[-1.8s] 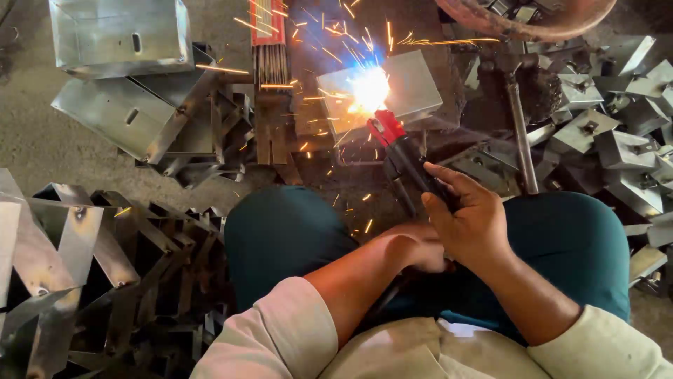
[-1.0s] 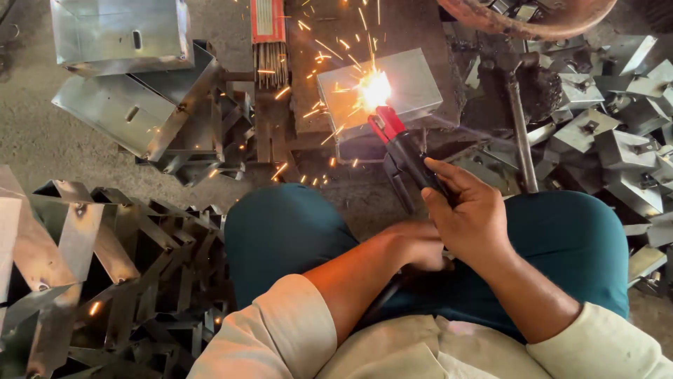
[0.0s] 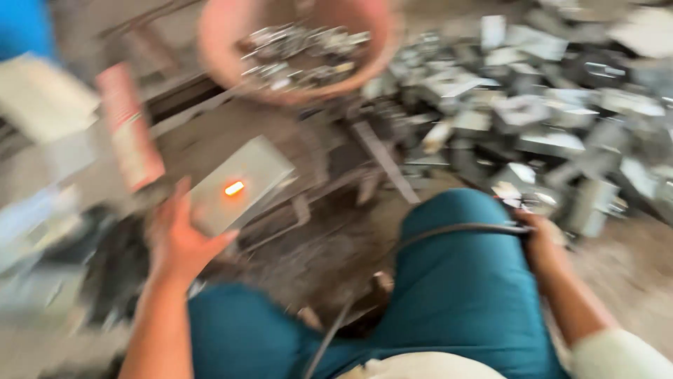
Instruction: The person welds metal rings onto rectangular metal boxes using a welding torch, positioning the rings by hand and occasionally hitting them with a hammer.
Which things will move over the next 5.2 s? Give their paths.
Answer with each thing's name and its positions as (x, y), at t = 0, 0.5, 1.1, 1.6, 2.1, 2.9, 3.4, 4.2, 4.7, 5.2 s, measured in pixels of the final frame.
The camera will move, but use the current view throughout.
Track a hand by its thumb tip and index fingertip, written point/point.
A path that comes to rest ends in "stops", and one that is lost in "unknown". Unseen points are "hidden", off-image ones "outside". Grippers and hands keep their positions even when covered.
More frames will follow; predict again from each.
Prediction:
rectangular metal box with welded ring: (240, 186) (306, 214) hidden hidden hidden hidden hidden hidden hidden hidden
slotted rectangular metal box: (37, 226) (37, 226) (37, 226) (37, 226) (54, 236) (291, 223) stops
metal ring with hinged tab: hidden hidden hidden hidden hidden hidden hidden (330, 69) (286, 193) (270, 207)
left hand: (233, 234)/(185, 179) (296, 215)/(315, 149) (236, 210)/(200, 183) (104, 316)/(60, 317) (122, 231)/(94, 232) (292, 283)/(295, 278) (321, 198)/(305, 185) (342, 65)/(328, 73) (265, 175)/(273, 174) (261, 186)/(265, 193)
right hand: (531, 215)/(515, 226) (474, 223)/(467, 215) (561, 202)/(541, 222) (365, 158)/(372, 183) (321, 200)/(329, 215) (332, 199)/(333, 206) (314, 236)/(320, 231) (319, 201)/(322, 209) (339, 203)/(336, 198) (346, 202)/(354, 176)

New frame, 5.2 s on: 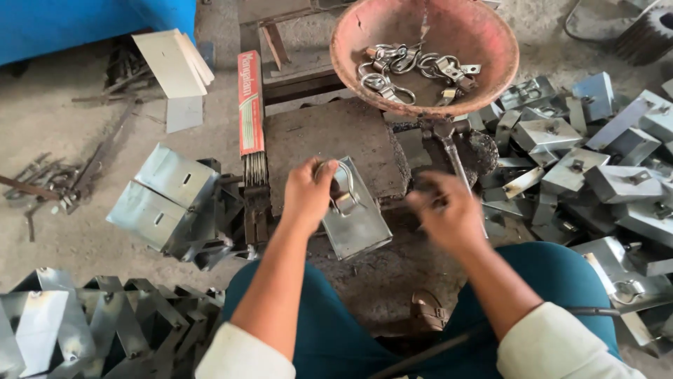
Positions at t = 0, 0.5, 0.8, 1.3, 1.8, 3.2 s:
slotted rectangular metal box: (353, 213) (353, 213) (353, 213) (353, 213) (353, 213) (327, 185)
metal ring with hinged tab: (339, 187) (337, 182) (338, 178) (336, 176) (334, 176) (323, 178)
steel-handled hammer: (454, 158) (454, 160) (445, 171) (438, 183) hidden (438, 170)
left hand: (337, 166)/(337, 174) (330, 160)/(329, 157) (332, 155)/(329, 154) (328, 155)/(328, 154) (328, 155)/(327, 153) (314, 173)/(307, 169)
right hand: (412, 204)/(427, 182) (454, 202)/(468, 188) (451, 236)/(464, 222) (455, 251)/(463, 244) (506, 226)/(522, 224) (473, 214)/(478, 190)

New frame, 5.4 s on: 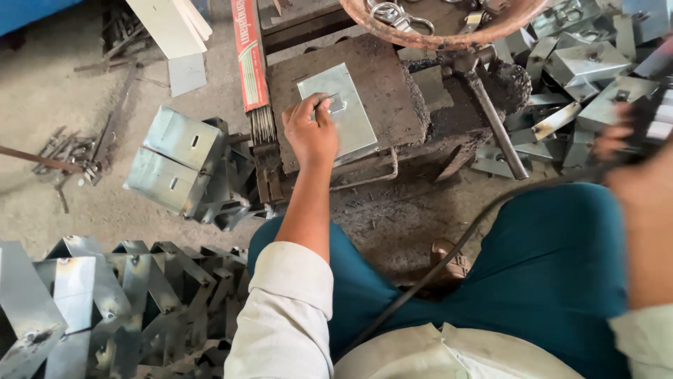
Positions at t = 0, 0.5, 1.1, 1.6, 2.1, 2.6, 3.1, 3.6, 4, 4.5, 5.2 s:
red and black welding electrode holder: hidden (408, 143) (394, 143) (391, 143) (392, 142) (389, 144) (390, 142) (388, 144) (387, 143) (386, 142) (439, 130)
left hand: (326, 104)/(326, 99) (322, 106)/(319, 101) (324, 108)/(321, 103) (324, 108)/(321, 102) (325, 107)/(325, 103) (323, 107)/(324, 103) (317, 108)/(319, 101) (319, 106)/(319, 101) (318, 106)/(319, 102) (317, 106)/(318, 104) (341, 159)/(298, 149)

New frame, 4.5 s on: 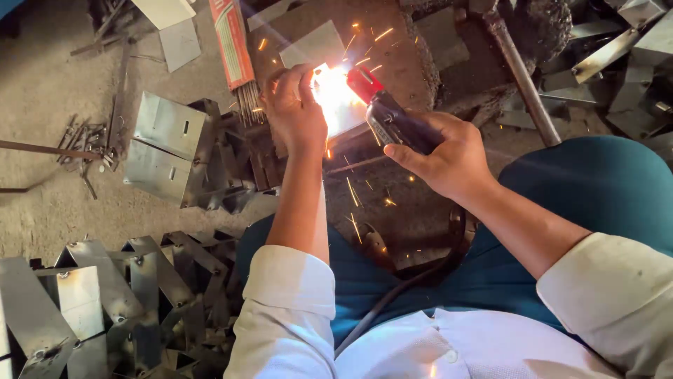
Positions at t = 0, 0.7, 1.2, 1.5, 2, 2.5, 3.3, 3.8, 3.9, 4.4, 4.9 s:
red and black welding electrode holder: (386, 111) (449, 88) (463, 89) (470, 82) (468, 90) (404, 125) (397, 126) stops
slotted rectangular metal box: (326, 80) (326, 80) (329, 84) (316, 92) (323, 80) (341, 95) stops
metal ring with hinged tab: hidden (328, 86) (317, 76) (320, 120) (326, 109) (339, 95) stops
left hand: (308, 77)/(309, 74) (341, 134)/(294, 128) (364, 119)/(301, 117) (288, 154)/(350, 127) (299, 141)/(315, 115) (317, 162)/(270, 89) (252, 158)/(235, 149) (251, 158)/(236, 150) (251, 157)/(237, 149) (251, 141)/(245, 142) (254, 132)/(251, 134)
right hand: (391, 152)/(408, 114) (468, 101)/(460, 95) (480, 102)/(473, 94) (487, 95)/(479, 89) (479, 106)/(476, 92) (412, 160)/(423, 124) (405, 162)/(416, 123) (404, 163)/(415, 122) (404, 163)/(415, 123) (411, 157)/(416, 127) (412, 160)/(415, 126)

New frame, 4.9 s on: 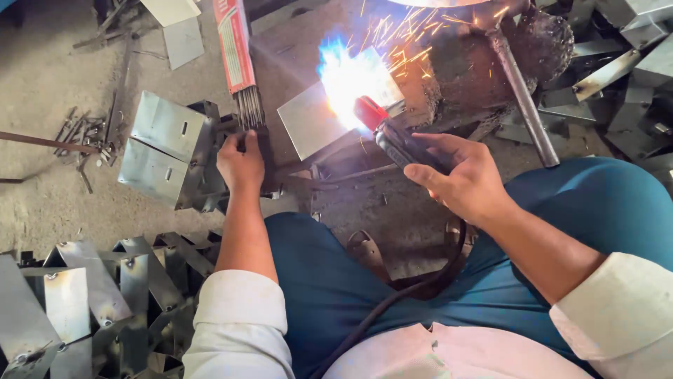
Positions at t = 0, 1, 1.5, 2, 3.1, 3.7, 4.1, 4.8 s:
red and black welding electrode holder: (395, 139) (365, 165) (351, 157) (355, 157) (359, 149) (360, 153) (364, 152) (465, 66)
left hand: (251, 132)/(246, 134) (256, 122)/(251, 123) (255, 126)/(254, 131) (257, 125)/(254, 128) (253, 123)/(250, 125) (256, 125)/(253, 130) (254, 125)/(253, 129) (272, 142)/(263, 146)
right hand: (409, 172)/(413, 139) (392, 207)/(385, 170) (367, 196)/(360, 168) (373, 191)/(367, 159) (378, 186)/(372, 156) (377, 183)/(371, 153) (380, 180)/(376, 151) (467, 126)/(452, 87)

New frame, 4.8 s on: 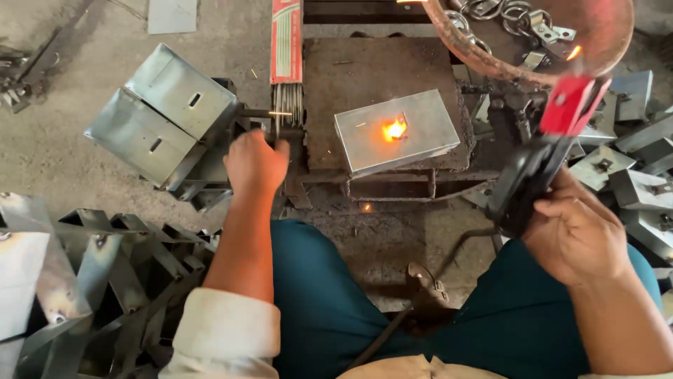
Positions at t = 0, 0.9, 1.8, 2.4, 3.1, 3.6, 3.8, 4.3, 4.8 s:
red and black welding electrode holder: (547, 153) (521, 218) (537, 257) (540, 258) (572, 315) (459, 349) (456, 349) (452, 346) (527, 331)
long welding electrode rod: hidden hidden (403, 280) (405, 280) (471, 227) (408, 233) (411, 236) (407, 230) (459, 213)
right hand: (539, 204)/(518, 163) (512, 236)/(541, 209) (520, 271)/(534, 237) (517, 281)/(537, 233) outside/(523, 306) (446, 372)/(469, 314) (449, 371)/(463, 319) (447, 370)/(462, 312) (479, 362)/(512, 315)

